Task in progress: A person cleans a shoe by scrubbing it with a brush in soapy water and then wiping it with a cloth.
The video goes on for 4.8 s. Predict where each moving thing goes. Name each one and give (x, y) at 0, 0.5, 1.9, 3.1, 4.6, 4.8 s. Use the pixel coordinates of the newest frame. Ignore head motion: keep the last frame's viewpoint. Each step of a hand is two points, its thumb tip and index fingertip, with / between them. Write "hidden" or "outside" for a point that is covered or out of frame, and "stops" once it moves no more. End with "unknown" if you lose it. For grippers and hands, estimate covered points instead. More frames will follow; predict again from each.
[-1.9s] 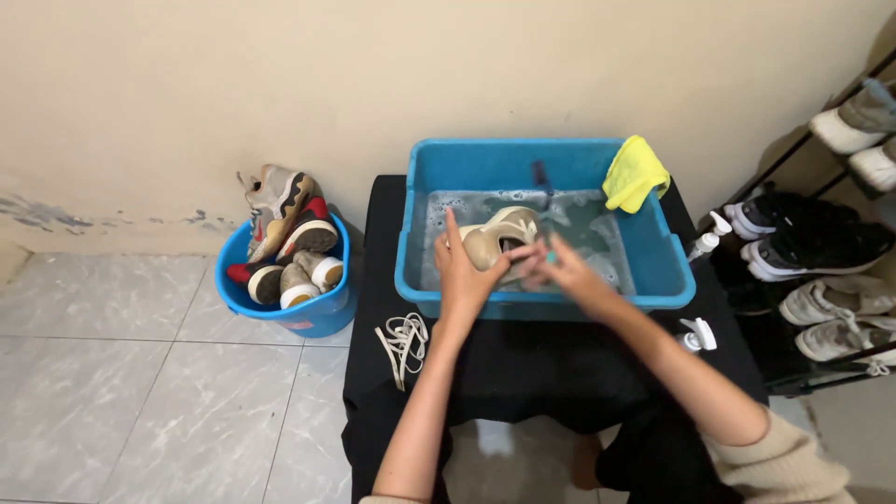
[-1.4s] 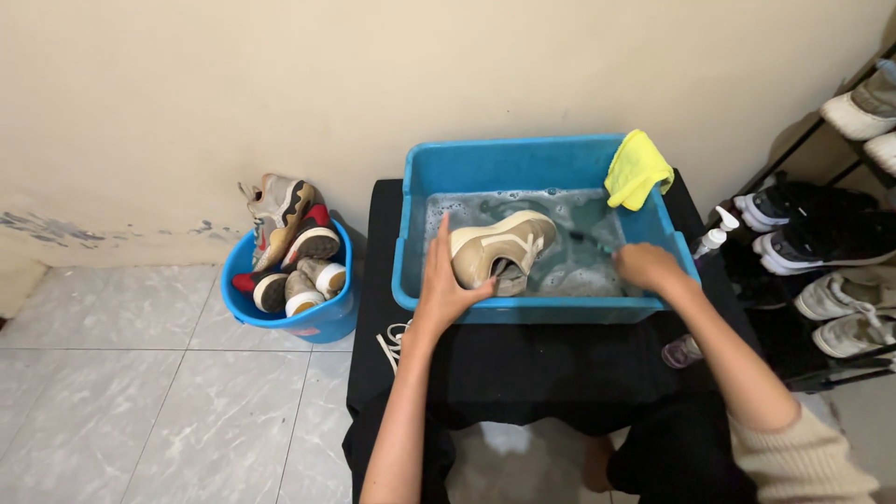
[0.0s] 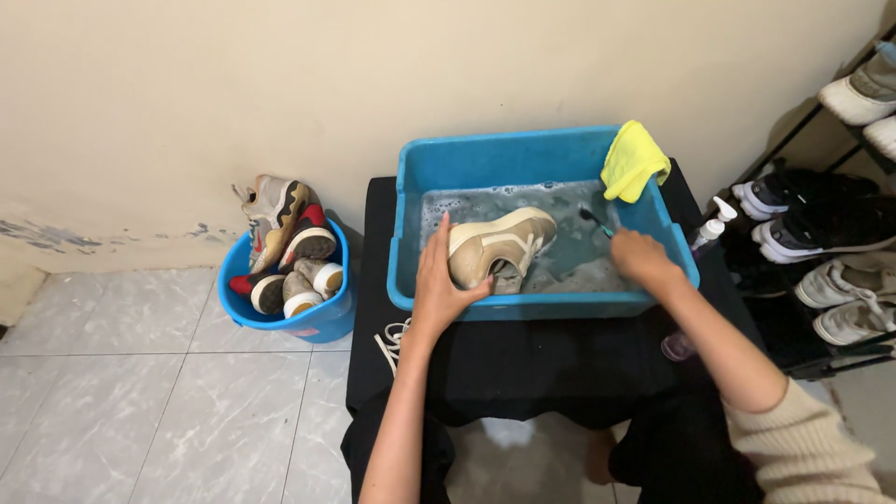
teal and black toothbrush: (602, 227) (523, 245) (596, 236) (602, 250) (603, 249) (583, 242)
left hand: (494, 281)/(447, 213) (482, 267)/(425, 215) (490, 284)/(446, 213) (488, 275)/(438, 211) (477, 264)/(427, 213) (476, 258)/(424, 212)
right hand: (614, 245)/(622, 249) (553, 258)/(549, 269) (612, 250)/(621, 263) (615, 260)/(621, 269) (617, 269)/(622, 273) (601, 264)/(610, 270)

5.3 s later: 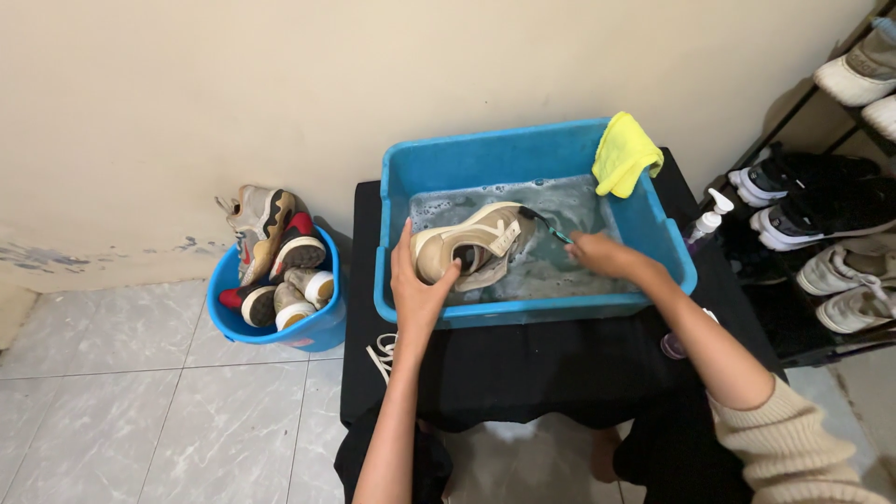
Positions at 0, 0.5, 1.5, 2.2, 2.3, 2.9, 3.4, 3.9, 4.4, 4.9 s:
teal and black toothbrush: (552, 228) (592, 245) (570, 230) (503, 231) (501, 239) (563, 219) (580, 228) (543, 227) (564, 239) (535, 238)
left hand: (461, 261)/(409, 218) (467, 274)/(418, 216) (466, 288)/(431, 221) (467, 290)/(436, 222) (467, 291)/(435, 223) (466, 291)/(434, 225) (461, 277)/(416, 218) (454, 252)/(410, 219) (458, 253)/(425, 220) (457, 255)/(424, 221)
right hand: (569, 252)/(579, 255) (586, 239)/(597, 247) (587, 242)/(598, 252) (532, 244)/(528, 257) (526, 252)/(519, 257) (584, 236)/(588, 241) (596, 247)/(605, 258) (558, 240)/(565, 251) (583, 253)/(589, 261) (562, 265)/(563, 260)

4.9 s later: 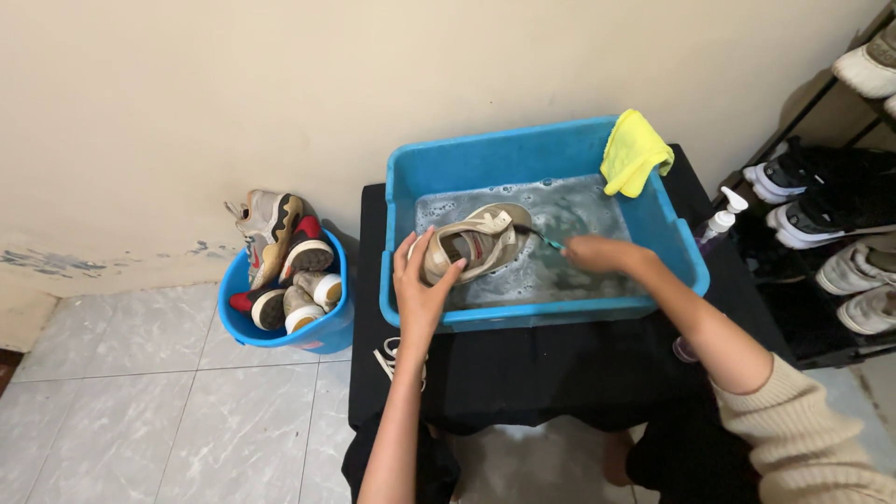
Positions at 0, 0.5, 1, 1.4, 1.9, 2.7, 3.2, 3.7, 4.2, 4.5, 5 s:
beige sneaker with white stripe: (475, 242) (474, 244) (473, 243) (474, 245) (474, 244) (480, 247) (472, 256) (473, 241) (468, 237) (466, 230) (465, 223)
teal and black toothbrush: (546, 239) (570, 246) (549, 255) (595, 245) (552, 247) (580, 232) (600, 253) (593, 241) (593, 228) (581, 224) (585, 256)
left hand: (466, 260)/(433, 225) (475, 271)/(429, 223) (471, 267)/(427, 223) (469, 261)/(425, 222) (467, 258)/(424, 222) (462, 274)/(439, 239) (436, 259)/(409, 229) (395, 250)/(380, 228) (378, 261)/(372, 243) (375, 259)/(369, 246) (378, 259)/(377, 248)
right hand: (574, 266)/(575, 261) (597, 268)/(604, 269) (570, 266)/(579, 275) (618, 261)/(628, 268) (576, 264)/(579, 272) (599, 261)/(610, 264) (623, 266)/(627, 273) (624, 258)/(613, 246) (619, 244)/(611, 232) (610, 241)/(605, 232) (607, 271)/(617, 272)

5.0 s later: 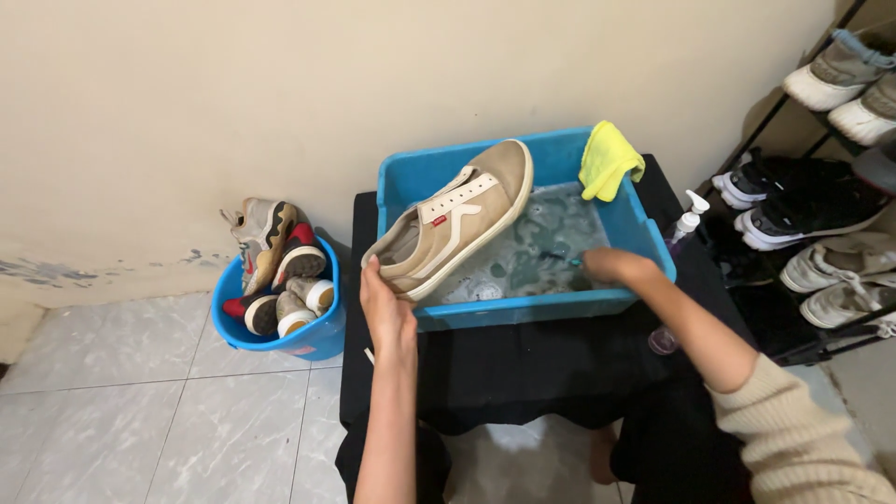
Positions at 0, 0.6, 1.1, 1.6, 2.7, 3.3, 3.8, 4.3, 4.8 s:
beige sneaker with white stripe: (454, 221) (456, 214) (459, 210) (456, 216) (461, 280) (473, 292) (473, 289) stops
teal and black toothbrush: (566, 259) (558, 204) (565, 195) (582, 185) (535, 213) (543, 206) (556, 190) (574, 196) (593, 217)
left hand: (372, 252)/(370, 244) (385, 249)/(388, 250) (388, 246)/(393, 249) (383, 255)/(376, 239) (439, 351)/(405, 304) (468, 355)/(457, 325) (466, 356)/(454, 330) (464, 368)/(454, 336) (465, 371)/(460, 342)
right hand: (586, 273)/(595, 275) (572, 224)/(576, 217) (586, 217)/(589, 211) (601, 208)/(612, 208) (564, 229)/(566, 239) (573, 219)/(586, 217) (584, 202)/(596, 216) (595, 208)/(597, 222) (611, 218)/(610, 233)

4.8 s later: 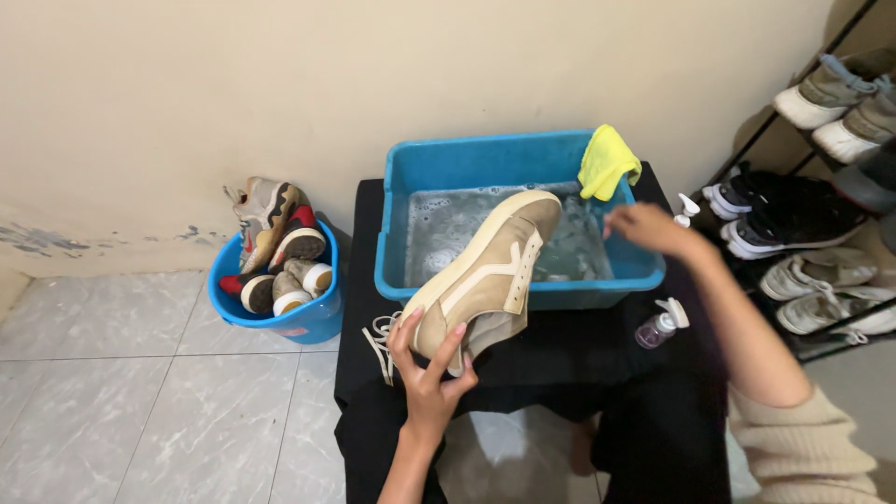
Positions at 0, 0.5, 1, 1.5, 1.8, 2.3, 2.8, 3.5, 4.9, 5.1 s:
beige sneaker with white stripe: (483, 274) (483, 278) (481, 275) (484, 274) (484, 273) (481, 273) (482, 275) (476, 269) (470, 262) (468, 260)
teal and black toothbrush: (594, 218) (557, 192) (557, 207) (578, 248) (571, 260) (551, 209) (560, 198) (562, 200) (561, 181) (564, 207)
left hand: (466, 358)/(463, 327) (471, 362)/(469, 330) (463, 360)/(458, 327) (465, 360)/(461, 326) (465, 361)/(462, 328) (468, 361)/(463, 326) (468, 361)/(463, 326) (461, 354)/(449, 317) (439, 339)/(412, 304) (436, 335)/(408, 302)
right hand: (611, 220)/(609, 234) (583, 201)/(596, 222) (586, 219)/(593, 245) (595, 258)/(601, 265) (593, 269)/(596, 270) (579, 222)/(586, 227) (584, 212)/(599, 217) (586, 218)/(591, 238) (580, 200)/(587, 214) (577, 218)/(582, 231)

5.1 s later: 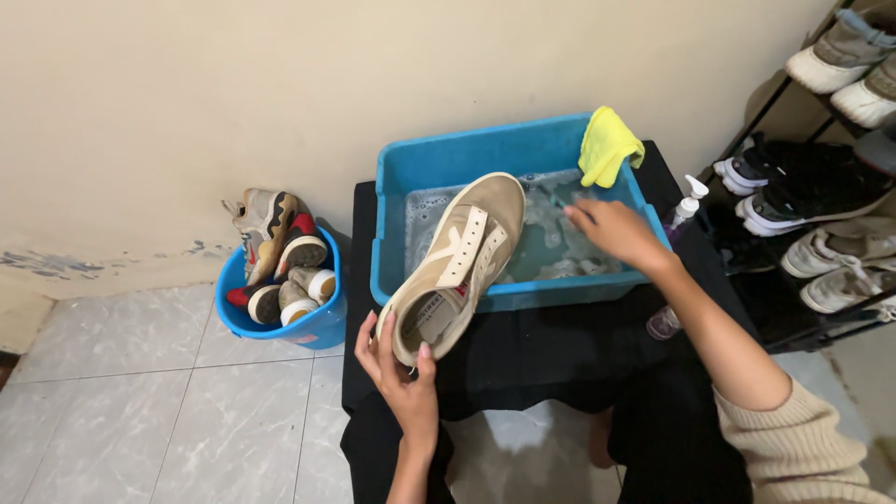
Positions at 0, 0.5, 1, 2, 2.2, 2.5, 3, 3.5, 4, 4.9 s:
beige sneaker with white stripe: (455, 266) (449, 267) (443, 269) (442, 284) (443, 284) (443, 284) (443, 293) (440, 286) (437, 273) (457, 295)
teal and black toothbrush: (557, 200) (595, 213) (588, 228) (631, 201) (627, 203) (614, 230) (603, 259) (598, 264) (551, 257) (700, 298)
left hand: (426, 345)/(395, 314) (408, 342)/(378, 313) (403, 329)/(378, 304) (402, 331)/(391, 336) (400, 327)/(391, 332) (404, 323)/(392, 326) (400, 326)/(392, 326) (438, 336)/(387, 321) (405, 312)/(364, 302) (439, 336)/(386, 307)
right hand: (571, 212)/(579, 224) (604, 217)/(620, 227) (617, 234)/(631, 239) (652, 225)/(659, 220) (647, 228)/(655, 224) (641, 258)/(629, 235) (639, 290)/(618, 268) (626, 292)/(616, 270) (586, 301)/(564, 266) (717, 315)/(713, 311)

